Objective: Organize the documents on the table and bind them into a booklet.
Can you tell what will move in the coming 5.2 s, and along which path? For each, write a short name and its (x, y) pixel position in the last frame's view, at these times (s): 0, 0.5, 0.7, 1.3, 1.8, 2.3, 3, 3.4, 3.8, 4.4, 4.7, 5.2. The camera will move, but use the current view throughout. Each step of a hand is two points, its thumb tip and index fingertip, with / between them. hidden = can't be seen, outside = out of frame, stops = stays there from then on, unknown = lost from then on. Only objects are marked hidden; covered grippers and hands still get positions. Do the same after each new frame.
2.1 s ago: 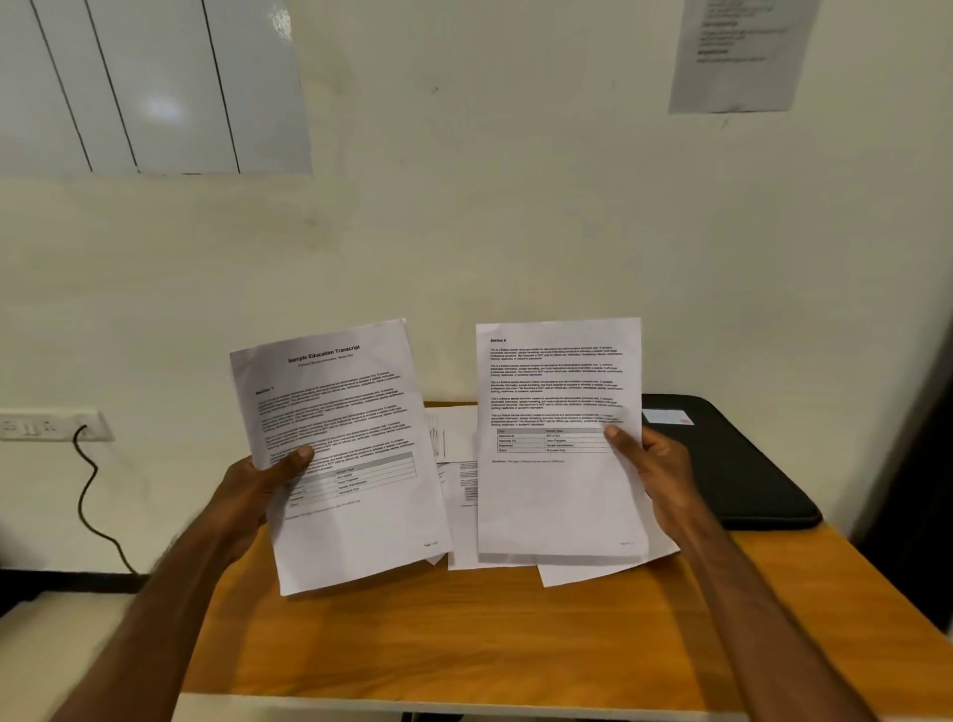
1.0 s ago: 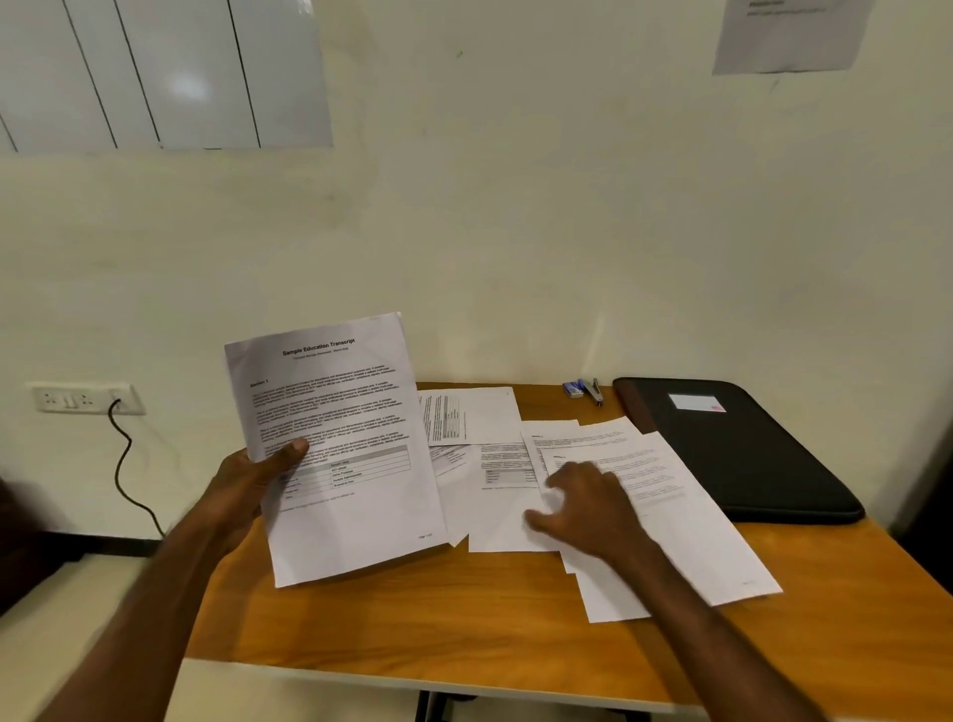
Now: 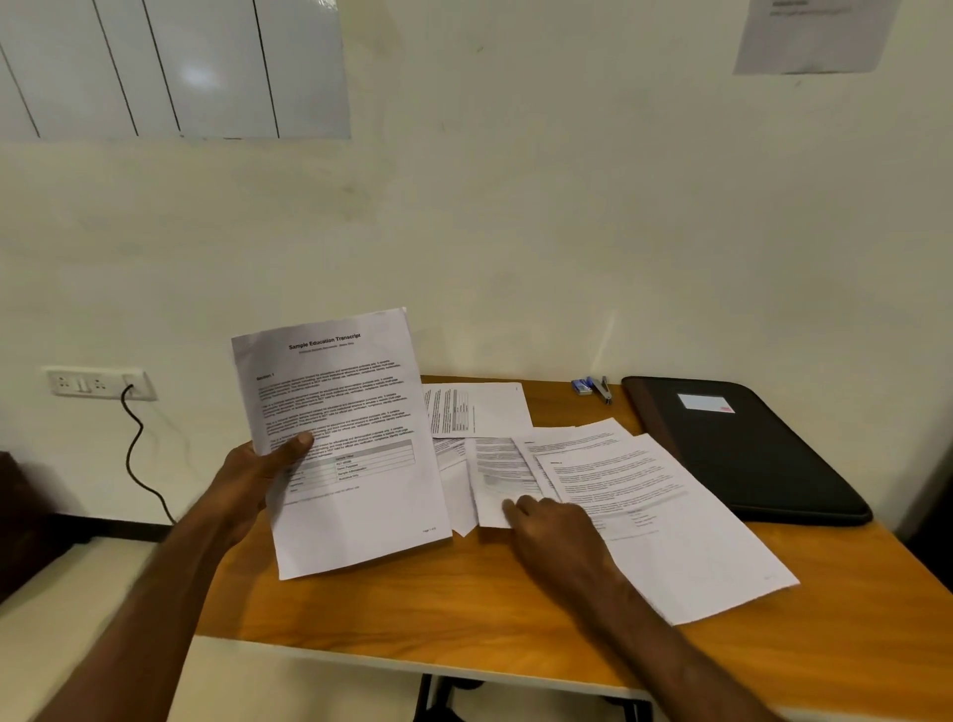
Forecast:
stack of printed pages with title page: (343, 444) (345, 441) (340, 444) (344, 449) (348, 450) (418, 439) (599, 439) (624, 438) (616, 437) (607, 440) (612, 429) (645, 412)
printed sheet of paper: (655, 518) (647, 541) (651, 539) (720, 524) (730, 531) stops
printed sheet of paper: (506, 479) (489, 530) (487, 530) (524, 511) (520, 511) (536, 538) stops
printed sheet of paper: (472, 409) (472, 409) (472, 409) (472, 409) (472, 409) (472, 409) (472, 409) (472, 409) (464, 357) (461, 324) (450, 308) (476, 387)
printed sheet of paper: (581, 439) (551, 459) (552, 456) (621, 443) (631, 439) stops
left hand: (310, 436)/(307, 432) (314, 434)/(312, 427) (309, 438)/(309, 432) (313, 443)/(311, 436) (319, 443)/(313, 438) (391, 435)/(389, 418) (395, 469)/(399, 474) (397, 437)/(370, 442) (411, 426)/(376, 436) (369, 398)/(362, 400) (352, 344)/(350, 341) (386, 351)/(394, 349)
right hand: (523, 546)/(517, 519) (450, 572)/(466, 555) (500, 552)/(518, 560) (570, 546)/(592, 543) (544, 513)/(566, 512) (503, 431)/(495, 429) (641, 420)/(640, 413) (662, 427)/(661, 415) (653, 423)/(653, 414) (645, 422)/(644, 418) (652, 416)/(649, 407) (688, 409)/(681, 397)

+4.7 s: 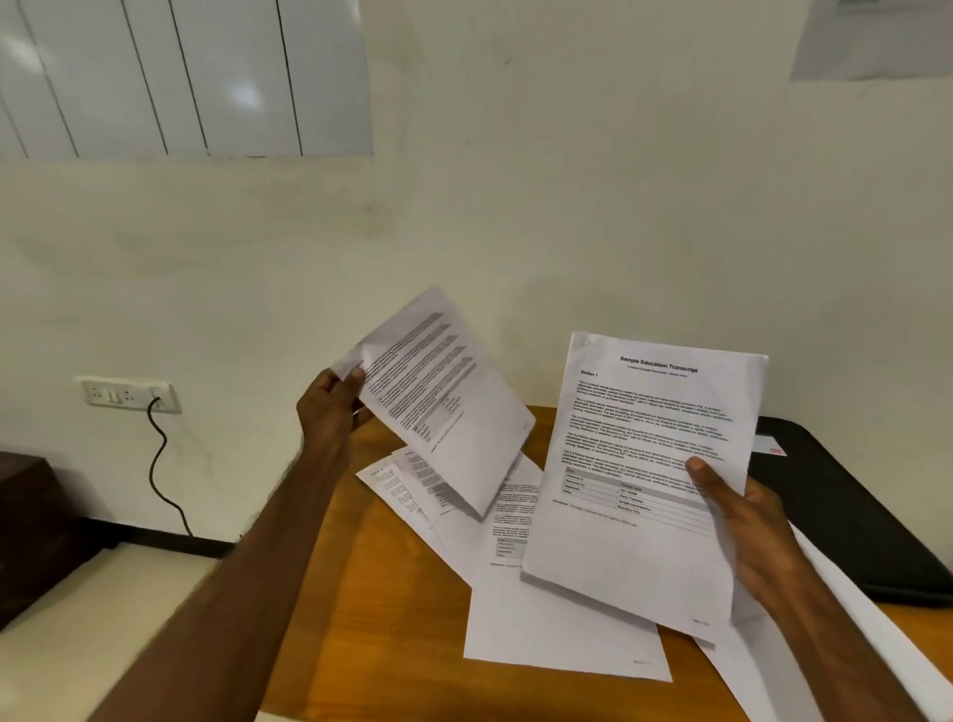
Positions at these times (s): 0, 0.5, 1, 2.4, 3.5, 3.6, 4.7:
stack of printed pages with title page: (646, 479) (686, 465) (664, 491) (419, 459) (401, 484) (402, 483) (441, 467)
printed sheet of paper: (438, 397) (459, 555) (540, 660) (536, 630) (559, 636) (572, 613) (699, 540)
left hand: (362, 373)/(362, 369) (398, 382)/(407, 380) (458, 473)/(466, 471) (377, 454)/(385, 444) (362, 476)/(368, 469) (360, 473)/(369, 465) (391, 459)/(402, 440)
right hand: (694, 468)/(691, 456) (739, 466)/(729, 449) (717, 487)/(709, 469) (567, 535)/(612, 549) (591, 519)/(588, 523) (611, 505)/(610, 508) (750, 480)/(744, 470)

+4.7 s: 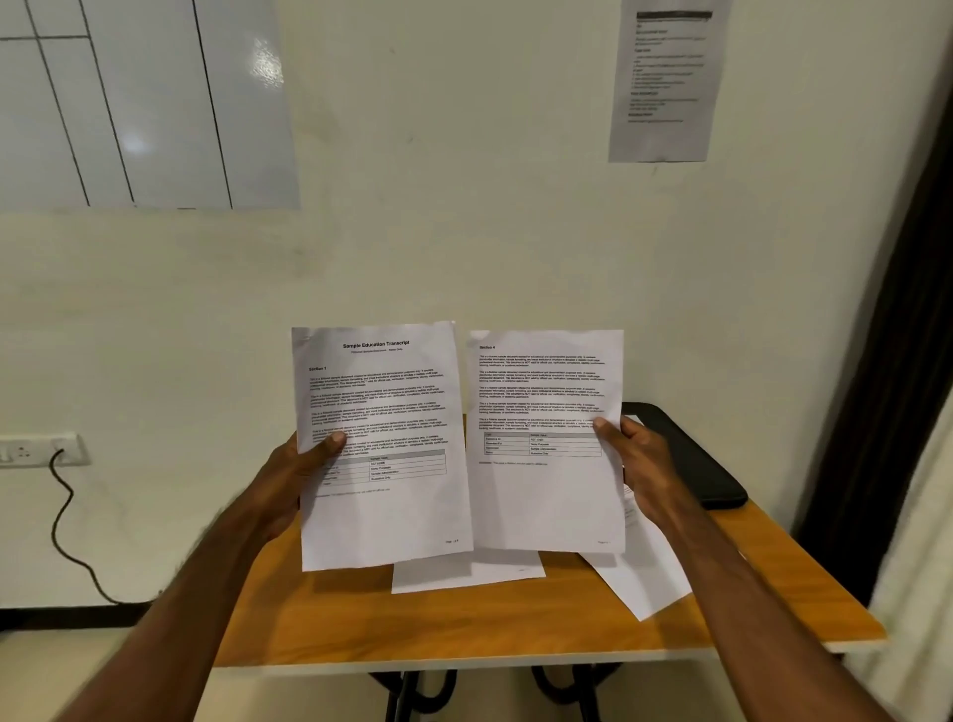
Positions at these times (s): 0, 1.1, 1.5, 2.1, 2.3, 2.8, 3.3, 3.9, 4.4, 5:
stack of printed pages with title page: (380, 444) (435, 437) (431, 436) (445, 443) (460, 463) (451, 463) (363, 430) (329, 443) (316, 458) (355, 445)
printed sheet of paper: (469, 567) (469, 567) (469, 567) (469, 567) (469, 567) (469, 567) (469, 567) (458, 513) (458, 508) (501, 422)
printed sheet of paper: (545, 441) (522, 446) (511, 440) (534, 406) hidden hidden hidden hidden hidden hidden
left hand: (340, 438)/(347, 428) (400, 429)/(393, 425) (397, 433)/(394, 424) (419, 448)/(414, 435) (418, 444)/(414, 434) (421, 466)/(416, 459) (335, 437)/(331, 433) (302, 447)/(299, 443) (295, 456)/(286, 457) (326, 440)/(330, 433)
right hand: (594, 423)/(593, 421) (505, 421)/(501, 418) (507, 401)/(506, 403) (500, 435)/(501, 429) (499, 437)/(501, 428) (472, 439)/(479, 432) (554, 467)/(558, 483) (478, 505)/(516, 502) (489, 503)/(504, 499) (549, 427)/(546, 426)

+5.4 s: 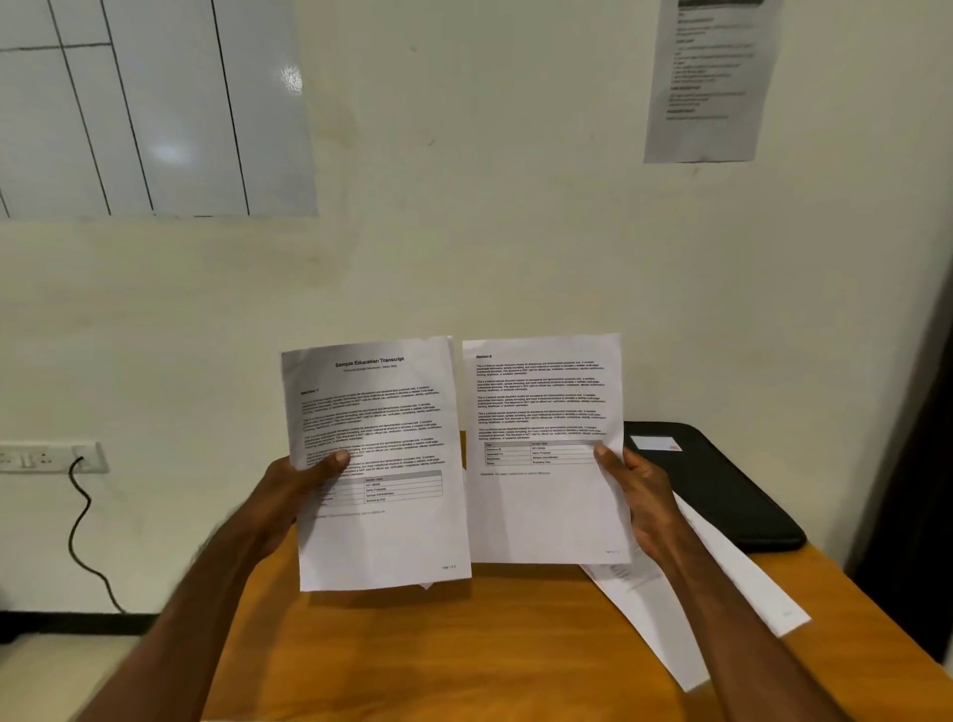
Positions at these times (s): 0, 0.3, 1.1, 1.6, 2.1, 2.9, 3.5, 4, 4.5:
stack of printed pages with title page: (377, 462) (373, 462) (343, 475) (344, 483) (351, 487) (366, 492) (368, 496) (369, 496) (308, 497)
printed sheet of paper: (707, 588) (707, 588) (707, 588) (707, 588) (707, 588) (665, 555) (682, 527) (675, 516) (666, 538)
printed sheet of paper: (545, 450) (548, 449) (496, 570) (495, 579) stops
left hand: (348, 457)/(350, 448) (342, 468)/(344, 447) (314, 471)/(319, 461) (317, 480)/(317, 469) (327, 485)/(328, 474) (341, 488)/(343, 477) (342, 493)/(346, 481) (345, 494)/(347, 480) (281, 494)/(283, 485)
right hand: (597, 451)/(594, 447) (599, 452)/(595, 449) (534, 550)/(549, 539) (626, 522)/(666, 518) (656, 539)/(724, 532) (724, 523)/(728, 529) (746, 520)/(748, 518) (741, 508)/(741, 500) (720, 522)/(731, 511)

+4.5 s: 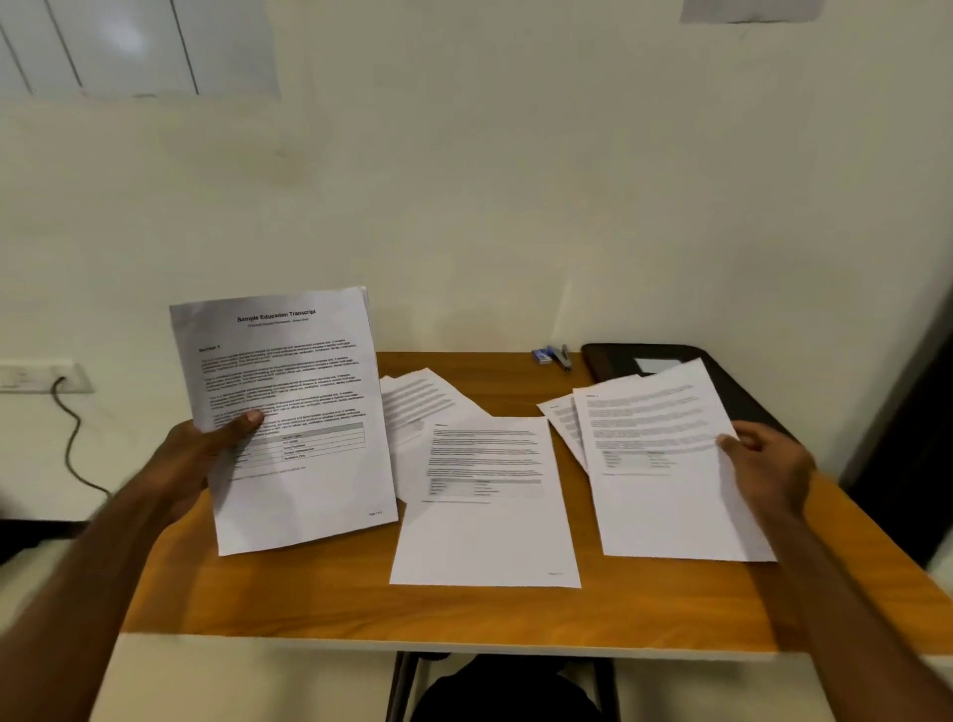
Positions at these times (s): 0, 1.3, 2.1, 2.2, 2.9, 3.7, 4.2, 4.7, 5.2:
stack of printed pages with title page: (286, 420) (236, 433) (232, 398) (234, 392) (363, 341) (383, 360) (442, 367) (450, 391) (448, 377)
printed sheet of paper: (421, 417) (402, 415) (426, 298) (434, 282) (582, 332) (587, 346) (563, 356) hidden hidden
left hand: (254, 417)/(258, 407) (195, 429)/(200, 422) (188, 401)/(199, 394) (194, 389)/(202, 382) (328, 333)/(334, 325) (350, 358)/(352, 346) (397, 339)/(399, 347) (393, 361)/(401, 365) (399, 361)/(408, 357)
right hand: (725, 446)/(738, 436) (443, 413)/(472, 406) (493, 304)/(489, 297) (507, 285)/(504, 279) (658, 332)/(653, 326) (661, 349)/(655, 343) (588, 362)/(587, 358) (530, 380)/(513, 386) (515, 392)/(513, 379)

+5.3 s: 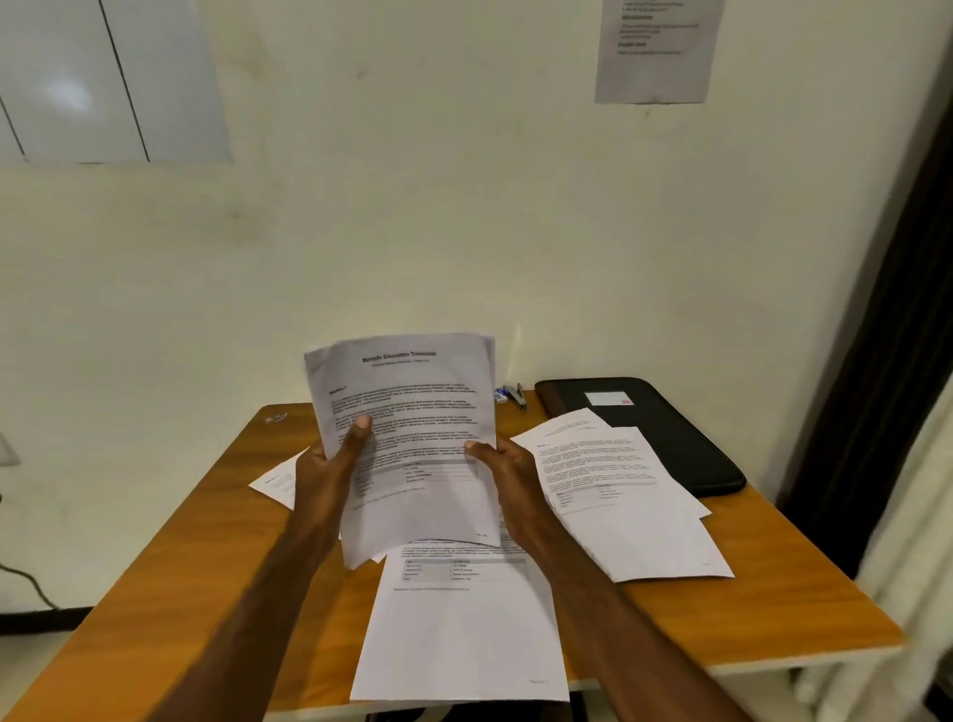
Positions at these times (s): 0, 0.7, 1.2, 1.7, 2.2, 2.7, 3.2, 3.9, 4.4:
stack of printed pages with title page: (410, 444) (371, 425) (371, 420) (369, 424) (365, 421) (351, 426) (418, 428) (421, 418) (422, 437)
printed sheet of paper: (625, 502) (625, 502) (613, 507) (620, 476) (555, 404) (539, 403) (522, 420) (507, 380) hidden
left hand: (365, 422)/(367, 421) (348, 438)/(340, 432) (348, 432)/(340, 420) (346, 438)/(339, 426) (329, 419)/(327, 409) (313, 430)/(318, 418) (365, 407)/(378, 416) (371, 407)/(382, 407) (391, 430)/(382, 422)
right hand: (469, 443)/(469, 429) (627, 458)/(667, 461) (630, 475)/(677, 475) (655, 452)/(656, 459) (602, 385)/(599, 381) (587, 384)/(584, 382) (514, 403)/(510, 394) (467, 402)/(471, 388) (457, 403)/(458, 399)

